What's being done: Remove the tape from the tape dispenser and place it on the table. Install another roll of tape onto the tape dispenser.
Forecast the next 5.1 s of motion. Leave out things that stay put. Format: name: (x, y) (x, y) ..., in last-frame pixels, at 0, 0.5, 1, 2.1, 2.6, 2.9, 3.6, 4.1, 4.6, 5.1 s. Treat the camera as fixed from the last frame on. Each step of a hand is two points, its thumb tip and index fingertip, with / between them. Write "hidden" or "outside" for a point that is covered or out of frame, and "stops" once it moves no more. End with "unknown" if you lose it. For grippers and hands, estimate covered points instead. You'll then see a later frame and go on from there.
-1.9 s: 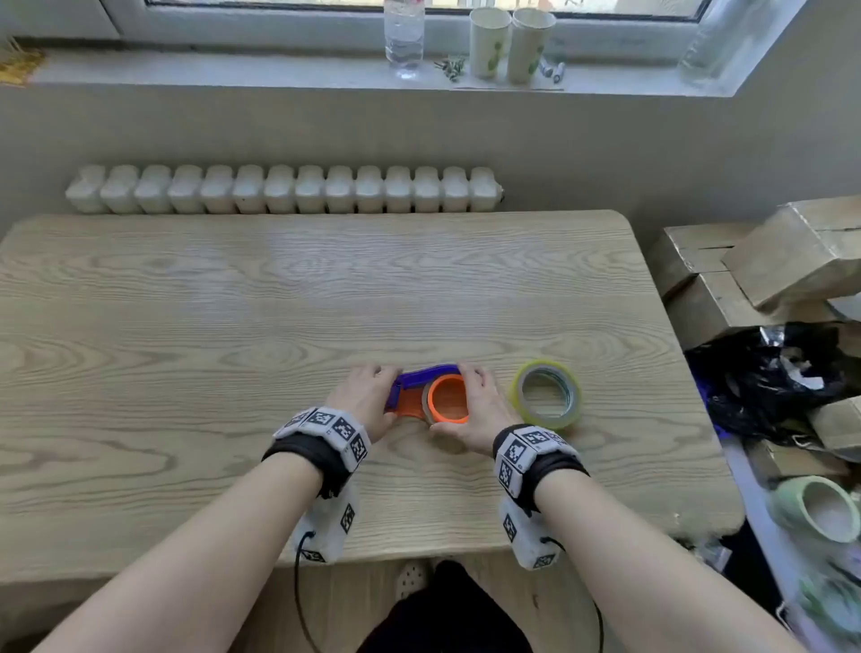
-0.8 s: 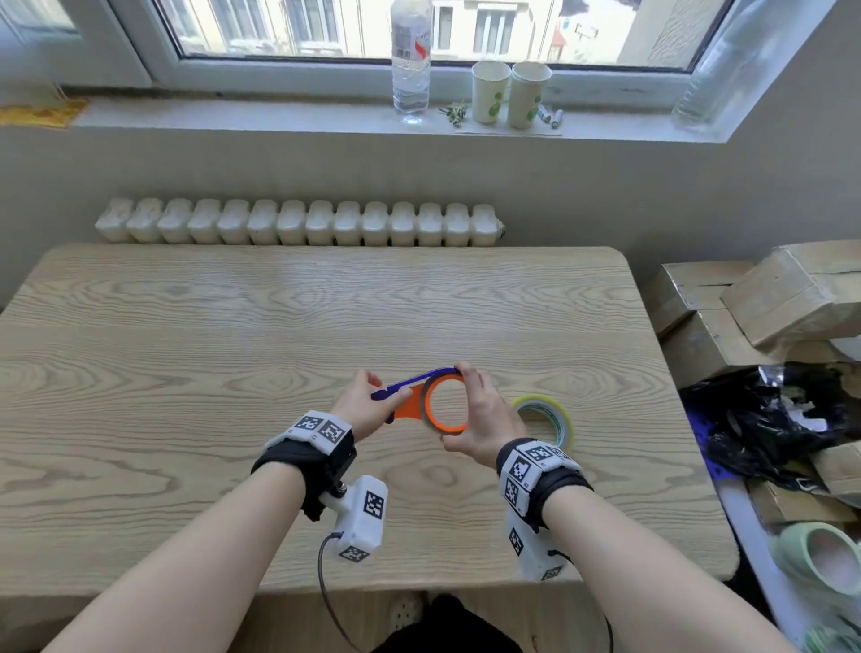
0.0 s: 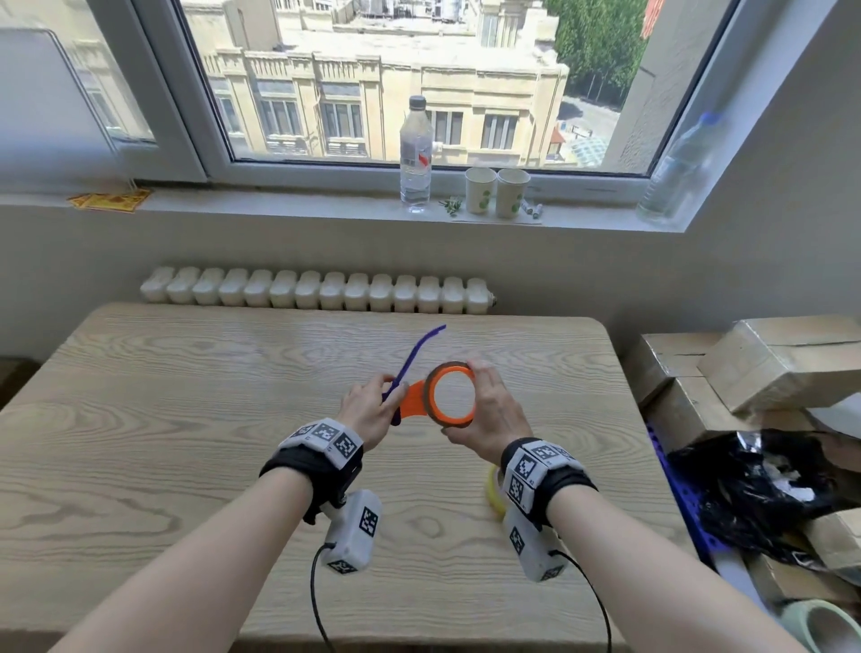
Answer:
orange and blue tape dispenser: (422, 392) (401, 399) (342, 409) (405, 425) (437, 446) (426, 444) (413, 397) (416, 374) (422, 374) (423, 389)
thin grey-brown tape roll: (452, 394) (437, 396) (436, 444) (420, 470) stops
yellow tape roll: (498, 491) (498, 491) (498, 491) (498, 491) (519, 467) (518, 461) (461, 364) (448, 373) (456, 371) (444, 404)
left hand: (411, 378)/(396, 384) (377, 390)/(367, 390) (317, 401)/(311, 406) (382, 411)/(380, 419) (417, 431)/(416, 436) (407, 426)/(404, 431) (392, 380)/(388, 387) (407, 357)/(403, 356) (402, 353)/(410, 355) (410, 359)/(414, 360)
right hand: (444, 428)/(468, 357) (423, 427)/(460, 367) (420, 471)/(453, 422) (447, 481)/(473, 426) (491, 505)/(530, 449) (493, 500)/(531, 445) (441, 405)/(473, 336) (431, 417)/(454, 340) (436, 406)/(475, 340) (456, 385)/(454, 366)

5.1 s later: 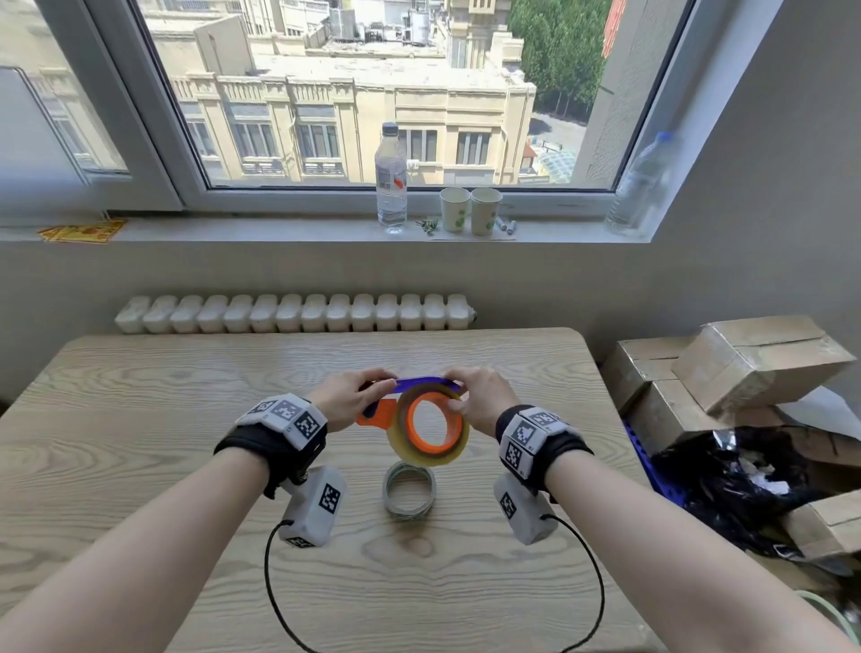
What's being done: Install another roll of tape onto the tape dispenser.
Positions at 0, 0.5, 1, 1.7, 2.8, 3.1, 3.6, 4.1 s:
orange and blue tape dispenser: (408, 408) (417, 342) (416, 325) (411, 318) (414, 327) stops
yellow tape roll: (428, 424) (419, 381) (410, 362) (413, 361) (425, 374) (422, 370) stops
left hand: (393, 380)/(397, 380) (383, 348)/(392, 386) (403, 348)/(420, 346) (403, 332)/(425, 335) (409, 354)/(426, 358) (405, 353)/(423, 355) stops
right hand: (441, 402)/(437, 384) (443, 377)/(442, 371) (429, 365)/(428, 365) (417, 337)/(410, 341) (420, 328)/(417, 353) (414, 349)/(407, 353) (419, 357)/(408, 352) (416, 361)/(410, 354)

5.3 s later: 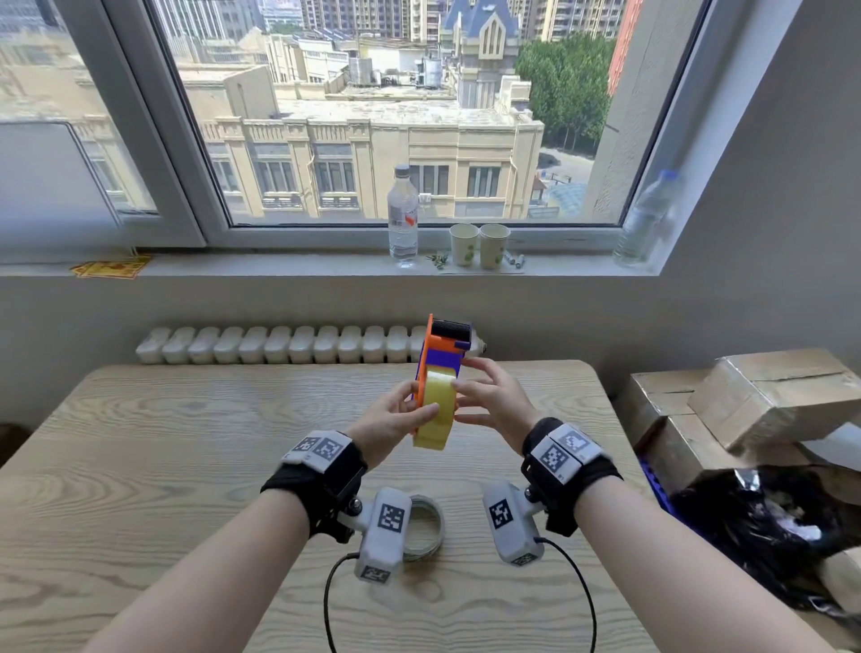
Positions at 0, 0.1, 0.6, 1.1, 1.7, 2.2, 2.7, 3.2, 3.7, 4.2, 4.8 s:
orange and blue tape dispenser: (437, 362) (434, 362) (430, 364) (429, 373) (423, 370) (421, 373) (421, 375) (422, 380) (424, 380) (421, 391) (417, 415)
yellow tape roll: (436, 408) (434, 407) (425, 414) (424, 424) (423, 421) (424, 423) (424, 427) (419, 429) (423, 431) (416, 440) (406, 454)
left hand: (438, 409)/(442, 391) (435, 407)/(440, 390) (431, 413)/(432, 398) (432, 424)/(432, 410) (431, 424)/(428, 406) (434, 418)/(431, 403) (434, 424)/(429, 409) (432, 430)/(425, 414) (433, 434)/(425, 418) (420, 438)/(422, 417) (410, 410)/(420, 418)
right hand: (452, 380)/(452, 368) (450, 382)/(448, 364) (439, 382)/(436, 377) (444, 388)/(444, 403) (429, 381)/(434, 382) (439, 392)/(443, 396) (435, 388)/(436, 392) (441, 374)/(438, 391) (439, 384)/(438, 389) (439, 397)/(431, 398) (426, 416)/(421, 412)

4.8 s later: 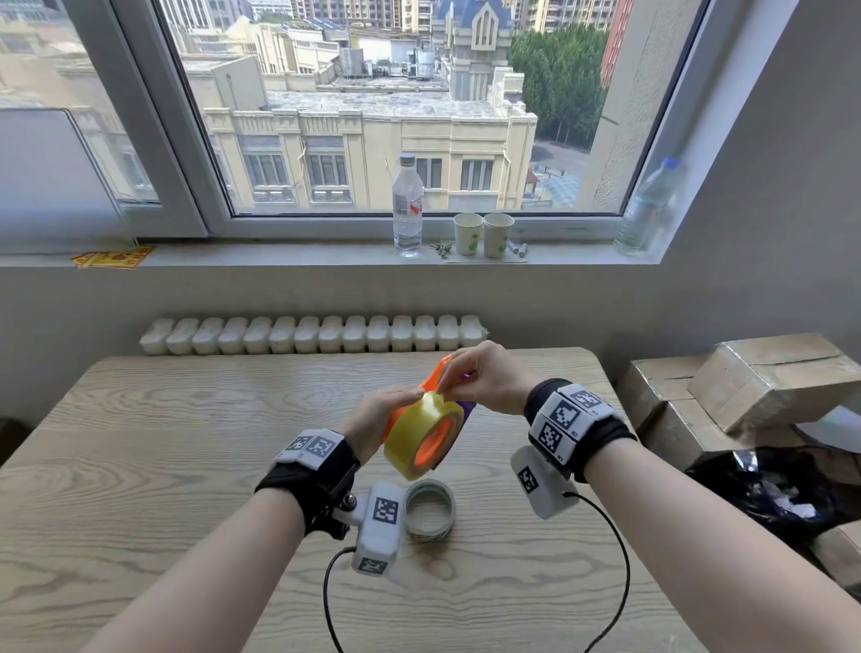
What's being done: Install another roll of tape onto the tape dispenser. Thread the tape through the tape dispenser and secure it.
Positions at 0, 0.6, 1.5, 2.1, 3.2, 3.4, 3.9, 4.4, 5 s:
orange and blue tape dispenser: (433, 397) (427, 415) (389, 380) (412, 360) (408, 355) (415, 363) (424, 365) (427, 363) (431, 369)
yellow tape roll: (424, 435) (422, 443) (457, 393) (444, 378) (414, 401) (415, 414) stops
left hand: (428, 392)/(435, 401) (427, 407)/(434, 416) (395, 400)/(388, 393) (428, 412)/(417, 385) (402, 363)/(430, 368) (424, 363)/(448, 384) (443, 398)/(439, 392) (436, 375)/(438, 385) (427, 373)/(431, 393)
right hand: (444, 397)/(438, 394) (447, 426)/(435, 402) (462, 386)/(474, 366) (443, 367)/(458, 352) (419, 380)/(420, 377) (417, 367)/(421, 372) (424, 363)/(436, 369) (441, 344)/(444, 347) (443, 334)/(444, 339)

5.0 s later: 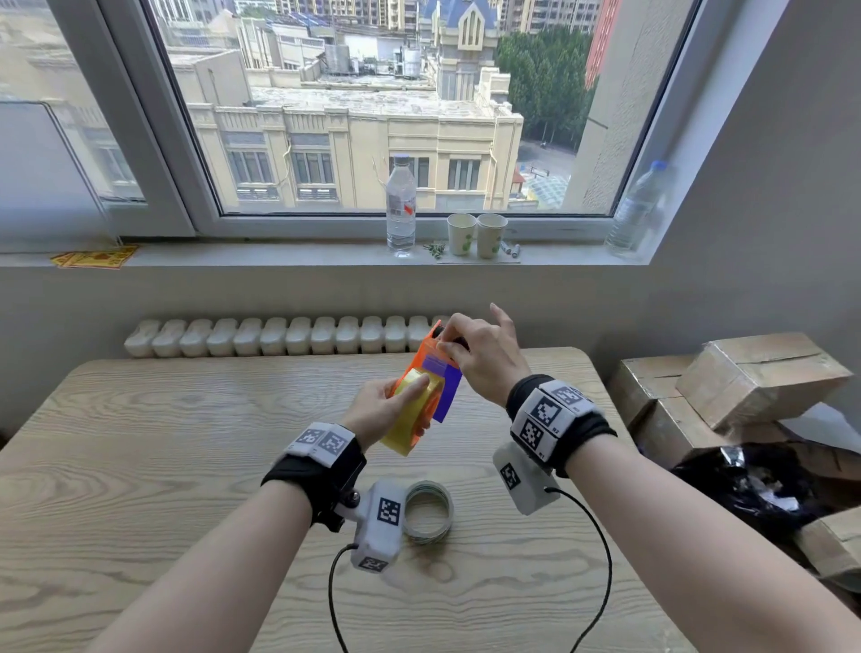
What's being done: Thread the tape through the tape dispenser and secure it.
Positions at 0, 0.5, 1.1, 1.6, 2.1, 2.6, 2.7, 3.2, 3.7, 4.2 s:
orange and blue tape dispenser: (432, 372) (435, 373) (427, 371) (422, 365) (428, 371) (437, 371) (438, 370) (442, 370) (428, 362) (448, 344)
yellow tape roll: (413, 411) (416, 415) (411, 415) (410, 410) (407, 418) (414, 414) (415, 413) (418, 411) (405, 404) (428, 387)
left hand: (428, 376)/(432, 395) (436, 379)/(434, 397) (436, 382)/(431, 401) (435, 375)/(430, 396) (432, 384)/(429, 403) (443, 384)/(435, 397) (446, 383)/(438, 396) (447, 383)/(441, 392) (431, 370)/(426, 382) (440, 344)/(440, 373)
right hand: (444, 336)/(445, 341) (455, 332)/(456, 338) (435, 351)/(440, 353) (428, 363)/(436, 368) (448, 327)/(449, 334) (464, 318)/(466, 329) (470, 318)/(471, 328) (472, 322)/(471, 327) (491, 339)/(483, 333) (437, 383)/(443, 369)

